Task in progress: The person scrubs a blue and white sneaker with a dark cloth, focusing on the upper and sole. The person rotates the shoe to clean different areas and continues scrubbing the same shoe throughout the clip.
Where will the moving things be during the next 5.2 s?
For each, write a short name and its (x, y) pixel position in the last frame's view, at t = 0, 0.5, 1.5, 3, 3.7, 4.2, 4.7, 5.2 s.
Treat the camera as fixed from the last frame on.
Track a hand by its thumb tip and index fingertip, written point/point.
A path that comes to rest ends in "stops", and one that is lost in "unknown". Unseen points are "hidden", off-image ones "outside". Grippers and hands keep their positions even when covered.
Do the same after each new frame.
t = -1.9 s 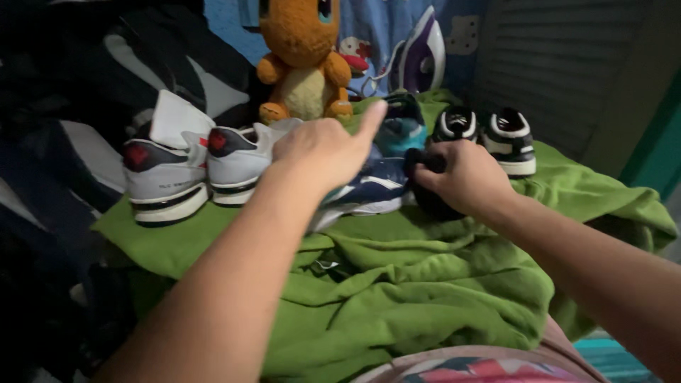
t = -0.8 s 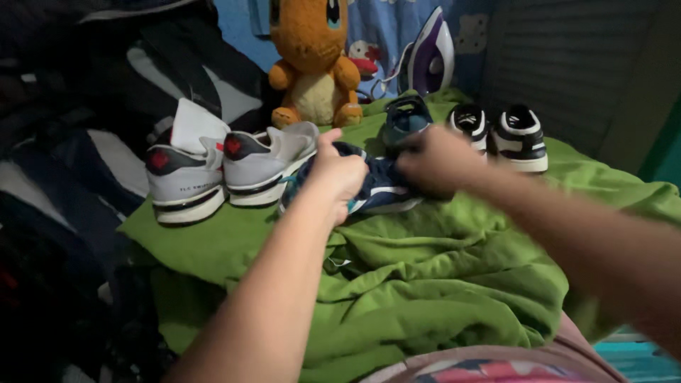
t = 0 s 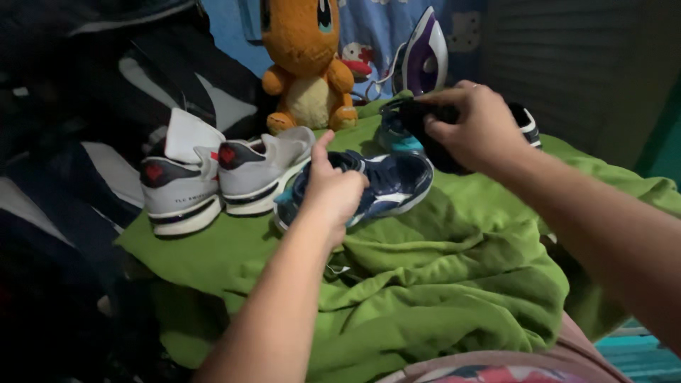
navy, teal and white sneaker: (370, 186) (372, 187) (334, 198) (345, 180) (350, 182) (362, 107) (360, 94) (328, 108)
dark cloth: (436, 136) (421, 174) (360, 177) (416, 170) (434, 138) (402, 154) (401, 113) (385, 117)
left hand: (364, 181)/(329, 132) (365, 174)/(331, 140) (315, 143)/(312, 163) (333, 146)/(327, 167) (359, 149)/(352, 165) (308, 75)/(351, 82) (342, 89)/(375, 96) (282, 94)/(317, 97)
right hand: (422, 139)/(413, 115) (415, 184)/(417, 142) (343, 189)/(337, 172) (394, 155)/(394, 151) (424, 108)/(425, 118) (395, 167)/(389, 119) (381, 113)/(395, 90) (375, 128)/(385, 104)

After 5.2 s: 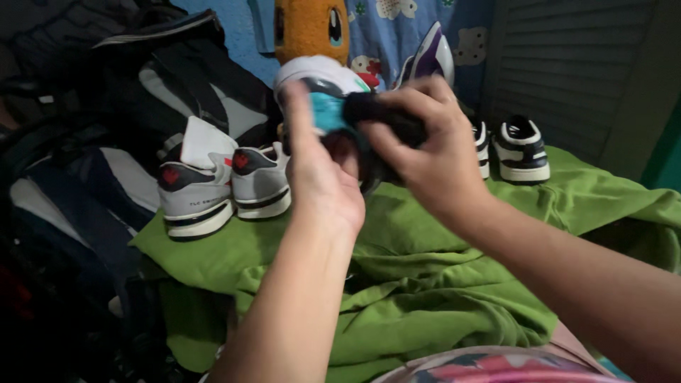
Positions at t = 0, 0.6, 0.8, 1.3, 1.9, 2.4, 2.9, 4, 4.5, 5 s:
navy, teal and white sneaker: (332, 115) (346, 146) (336, 142) (349, 168) (343, 180) (353, 183) (358, 188) (360, 190) (362, 187) (352, 193)
dark cloth: (388, 122) (400, 129) (398, 133) (436, 176) (393, 189) (380, 172) (391, 178) (394, 188) (413, 176) (395, 144)
left hand: (288, 102)/(321, 104) (302, 142)/(332, 135) (290, 141)/(322, 140) (280, 143)/(307, 143) (357, 178)/(328, 177) (355, 157)/(357, 163) (356, 157)/(358, 165) (356, 163)/(359, 174) (359, 162)/(358, 175) (355, 151)/(327, 163)
right hand: (379, 133)/(387, 110) (387, 138)/(390, 118) (392, 144)/(397, 122) (423, 158)/(427, 150) (390, 197)/(393, 175) (373, 179)/(375, 158) (393, 188)/(394, 172) (392, 195)/(391, 174) (414, 184)/(415, 168) (388, 147)/(388, 130)

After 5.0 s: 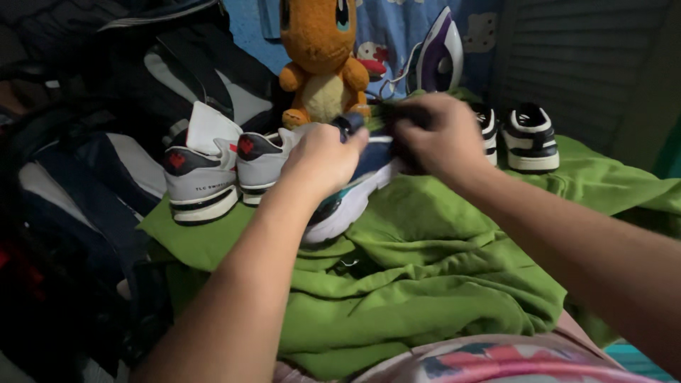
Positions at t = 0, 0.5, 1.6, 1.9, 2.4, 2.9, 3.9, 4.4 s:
navy, teal and white sneaker: (360, 179) (325, 176) (335, 172) (333, 164) (339, 150) (358, 187) (367, 164) (355, 144)
dark cloth: (404, 130) (346, 154) (365, 127) (349, 172) (328, 188) (418, 162) (373, 126) (414, 154)
left hand: (363, 136)/(335, 149) (317, 114)/(307, 135) (327, 116)/(333, 142) (329, 122)/(321, 144) (322, 118)/(328, 137) (372, 171)/(351, 172) (370, 166)/(362, 167) (392, 163)/(379, 162)
right hand: (398, 133)/(397, 115) (339, 160)/(335, 144) (370, 142)/(367, 122) (338, 187)/(337, 172) (334, 211)/(331, 192) (400, 139)/(405, 141) (368, 132)/(375, 113) (398, 157)/(403, 135)

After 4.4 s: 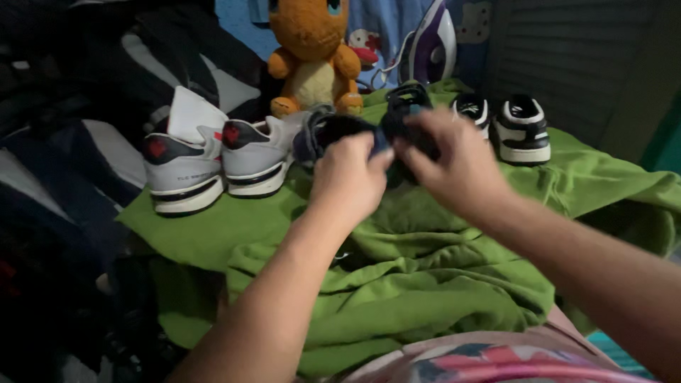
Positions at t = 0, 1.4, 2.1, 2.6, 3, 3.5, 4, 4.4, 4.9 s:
navy, teal and white sneaker: (351, 134) (343, 134) (351, 117) (365, 157) (398, 169) (399, 177) (177, 218) (160, 220) (365, 121)
dark cloth: (413, 144) (342, 82) (367, 90) (379, 118) (399, 124) (409, 93) (165, 114) (120, 125) (390, 42)
left hand: (389, 153)/(375, 152) (322, 86)/(333, 97) (330, 101)/(337, 100) (343, 123)/(355, 135) (349, 84)/(365, 109) (353, 72)/(357, 108) (84, 114)/(118, 163) (59, 91)/(91, 133) (344, 14)/(329, 40)
right hand: (397, 147)/(401, 124) (340, 89)/(327, 58) (365, 104)/(354, 81) (371, 125)/(367, 106) (405, 129)/(393, 106) (394, 92)/(395, 79) (124, 117)/(126, 90) (103, 130)/(115, 119) (373, 32)/(380, 31)

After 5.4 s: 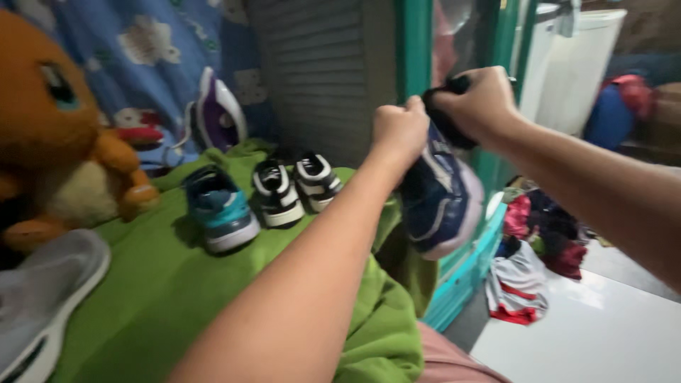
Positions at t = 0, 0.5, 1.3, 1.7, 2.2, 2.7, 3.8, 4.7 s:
navy, teal and white sneaker: (436, 186) (412, 156) (472, 190) (523, 202) (454, 177) (424, 201) (347, 213) (426, 226)
dark cloth: (447, 112) (438, 90) (514, 114) (574, 140) (486, 99) (448, 125) (368, 175) (423, 169)
left hand: (412, 97)/(409, 124) (395, 70)/(394, 97) (462, 89)/(450, 114) (521, 101)/(504, 127) (449, 93)/(450, 107) (401, 119)/(404, 141) (354, 138)/(359, 158) (410, 167)/(414, 178)
right hand: (429, 95)/(437, 100) (424, 79)/(429, 81) (489, 97)/(492, 96) (556, 122)/(565, 127) (469, 100)/(478, 93) (418, 114)/(434, 112) (362, 170)/(373, 160) (409, 162)/(421, 151)

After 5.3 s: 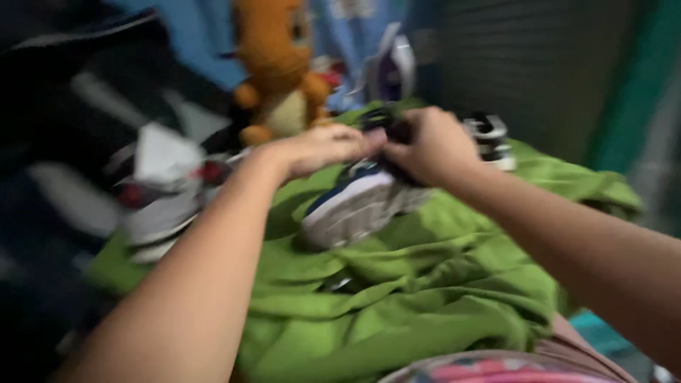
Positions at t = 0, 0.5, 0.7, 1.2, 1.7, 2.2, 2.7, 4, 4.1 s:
navy, teal and white sneaker: (362, 202) (405, 176) (367, 172) (341, 181) (407, 181) (368, 197) (365, 190) (377, 179) (383, 186)
dark cloth: (396, 147) (476, 139) (469, 133) (453, 165) (452, 153) (373, 163) (375, 142) (407, 122) (401, 139)
left hand: (372, 143)/(363, 147) (383, 216)/(365, 172) (347, 215)/(334, 173) (315, 217)/(299, 176) (392, 211)/(373, 172) (358, 214)/(341, 177) (356, 210)/(341, 174) (354, 211)/(340, 174) (364, 212)/(349, 175)
right hand: (393, 149)/(407, 137) (460, 143)/(472, 126) (455, 132)/(460, 112) (434, 157)/(444, 140) (450, 160)/(452, 139) (363, 166)/(365, 147) (372, 142)/(374, 126) (397, 111)/(400, 98) (393, 138)/(395, 123)

